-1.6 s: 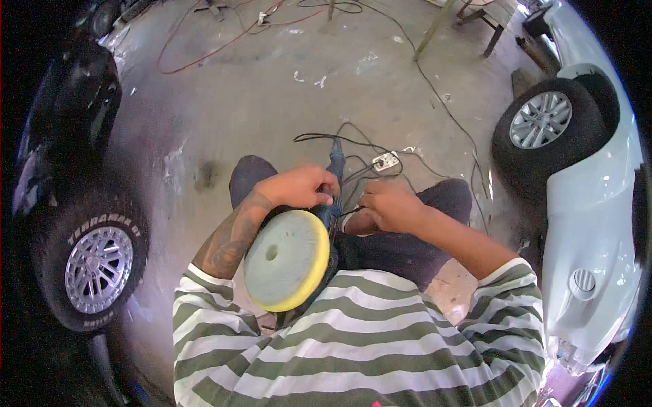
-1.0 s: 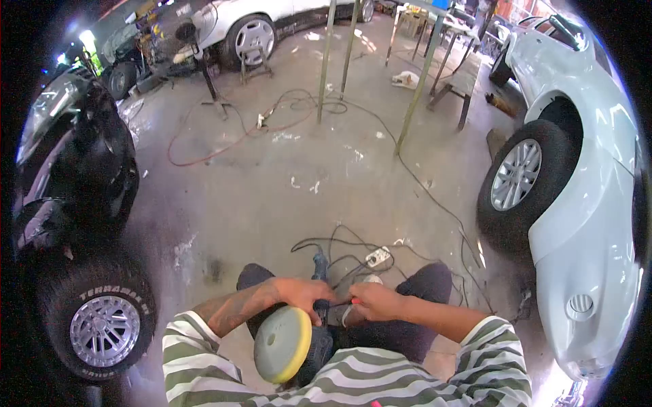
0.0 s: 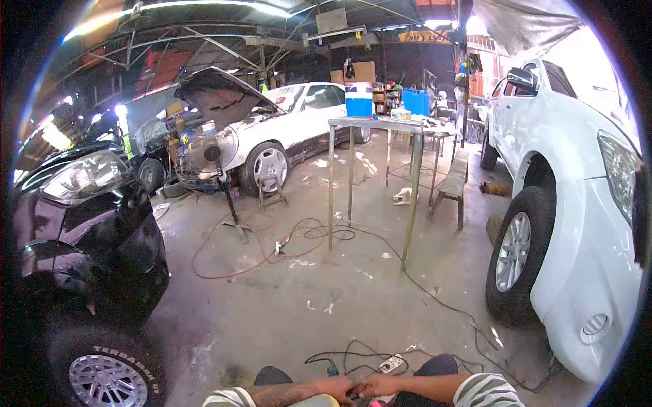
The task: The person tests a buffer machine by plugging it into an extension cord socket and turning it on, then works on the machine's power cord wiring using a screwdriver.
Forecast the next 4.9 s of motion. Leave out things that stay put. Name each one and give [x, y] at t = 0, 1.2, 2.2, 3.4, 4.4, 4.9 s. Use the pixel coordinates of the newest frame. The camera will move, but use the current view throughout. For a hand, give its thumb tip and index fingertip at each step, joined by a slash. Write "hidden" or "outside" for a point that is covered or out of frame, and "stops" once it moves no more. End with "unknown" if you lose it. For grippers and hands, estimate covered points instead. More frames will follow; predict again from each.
blue buffer machine with yellow pad: [328, 400] [312, 402] stops
red-handled screwdriver: [362, 391] [343, 381] [354, 385] [353, 390] stops
left hand: [348, 406]/[357, 392] [334, 400]/[334, 397] stops
right hand: [359, 395]/[358, 392] [345, 390]/[341, 384] [350, 386]/[351, 382] [346, 389]/[354, 389] stops

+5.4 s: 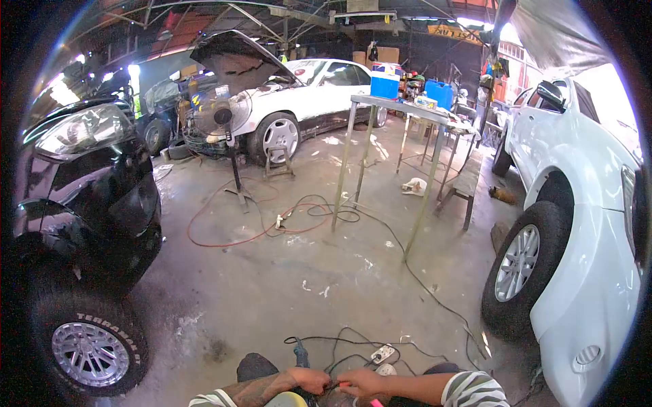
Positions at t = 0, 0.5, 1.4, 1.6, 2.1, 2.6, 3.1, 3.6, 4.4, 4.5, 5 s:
blue buffer machine with yellow pad: [302, 397] [302, 397] [300, 397] [301, 397] [300, 397] [301, 397] [302, 398] [303, 399] outside outside [315, 393]
red-handled screwdriver: [342, 385] [341, 385] [337, 386] [339, 385] [338, 384] [341, 387] [336, 388] [337, 386] [336, 389] [340, 387] [359, 389]
left hand: [320, 392]/[322, 389] [320, 392]/[323, 390] [319, 391]/[323, 390] [320, 391]/[323, 390] [320, 394]/[322, 391] [319, 393]/[320, 390] [319, 392]/[319, 391] [321, 394]/[322, 391] [318, 386]/[308, 373] [318, 383]/[312, 368] [309, 346]/[322, 359]
right hand: [337, 393]/[340, 384] [343, 389]/[347, 380] [333, 387]/[344, 389] [340, 389]/[345, 381] [338, 392]/[340, 390] [332, 386]/[340, 393] [332, 389]/[339, 387] [334, 391]/[340, 388] [339, 393]/[339, 389] [344, 391]/[343, 387] [363, 393]/[357, 387]

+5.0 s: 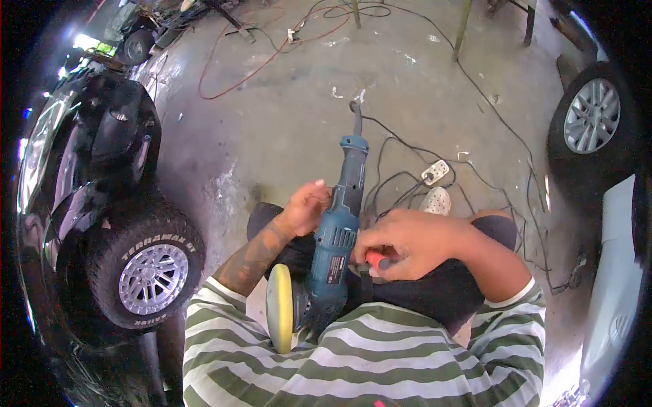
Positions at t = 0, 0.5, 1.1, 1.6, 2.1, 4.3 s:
blue buffer machine with yellow pad: [333, 249] [313, 244] [302, 240] [314, 243] [317, 245] [354, 241]
red-handled screwdriver: [375, 260] [377, 275] [391, 219] [420, 165] [392, 195] [390, 201]
left hand: [319, 182]/[342, 196] [294, 176]/[333, 199] [279, 179]/[320, 201] [293, 190]/[332, 192] [310, 200]/[339, 195] unknown
right hand: [380, 269]/[373, 257] [386, 282]/[362, 273] [381, 239]/[377, 228] [411, 174]/[412, 165] [392, 217]/[390, 198] [352, 216]/[343, 225]

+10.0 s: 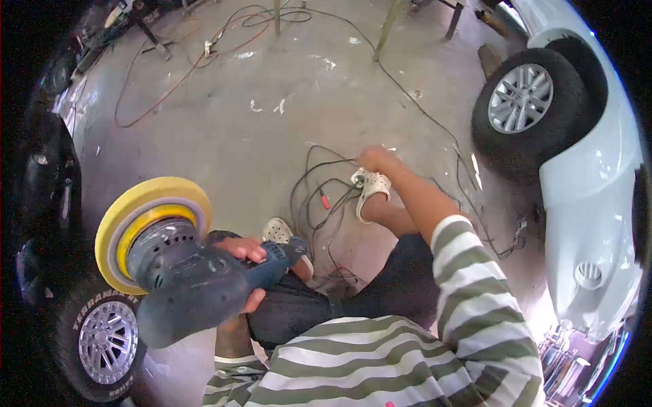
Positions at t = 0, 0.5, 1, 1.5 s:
blue buffer machine with yellow pad: [214, 280] [208, 255] [207, 282] [586, 238]
left hand: [269, 294]/[241, 252] [257, 277]/[232, 236] [255, 310]/[238, 257] [382, 303]/[367, 234]
right hand: [359, 173]/[362, 168] [356, 175]/[352, 179] [301, 275]/[286, 216] [550, 292]/[571, 206]

